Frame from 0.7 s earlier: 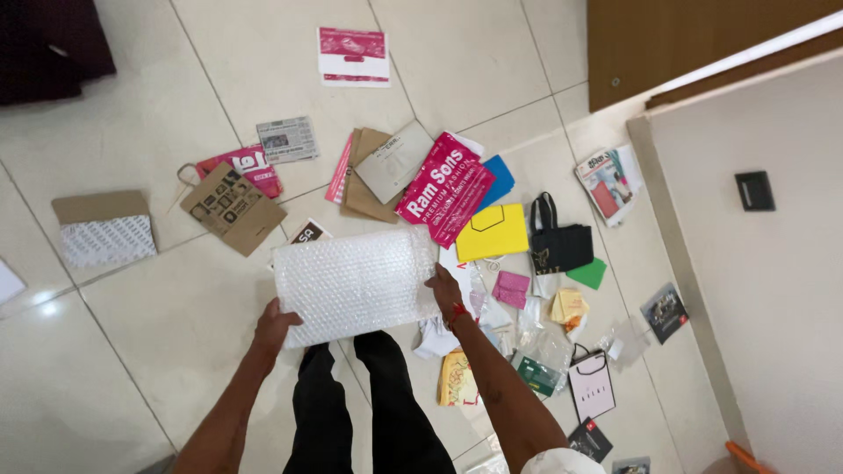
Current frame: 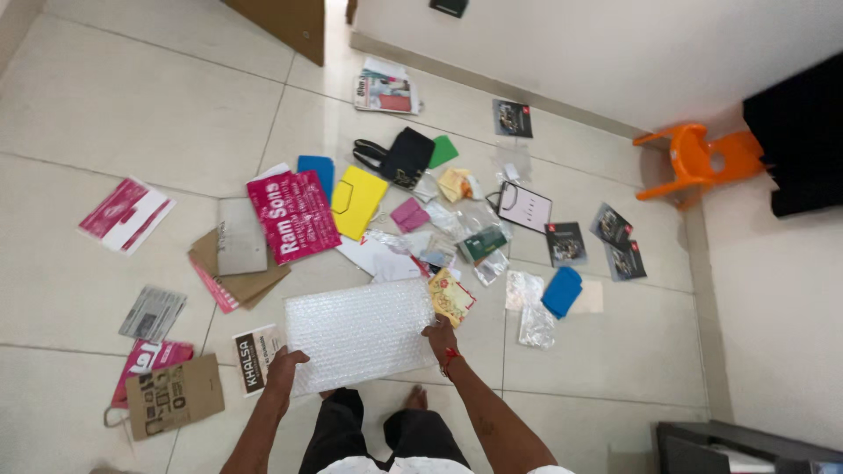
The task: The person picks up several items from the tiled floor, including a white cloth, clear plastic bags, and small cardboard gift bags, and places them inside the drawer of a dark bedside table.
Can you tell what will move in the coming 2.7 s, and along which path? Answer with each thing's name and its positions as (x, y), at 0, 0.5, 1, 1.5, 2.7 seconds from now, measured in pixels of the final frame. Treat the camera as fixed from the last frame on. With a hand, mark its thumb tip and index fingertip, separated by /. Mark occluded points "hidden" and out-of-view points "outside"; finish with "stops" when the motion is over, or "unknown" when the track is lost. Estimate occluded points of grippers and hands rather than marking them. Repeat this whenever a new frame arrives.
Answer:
white bubble wrap sheet: (361, 333) (396, 383) (458, 452) outside outside
left hand: (305, 357)/(306, 349) (349, 356)/(347, 344) (431, 403)/(427, 379) outside/(513, 464) outside
right hand: (421, 327)/(434, 310) (447, 427)/(464, 421) outside outside outside

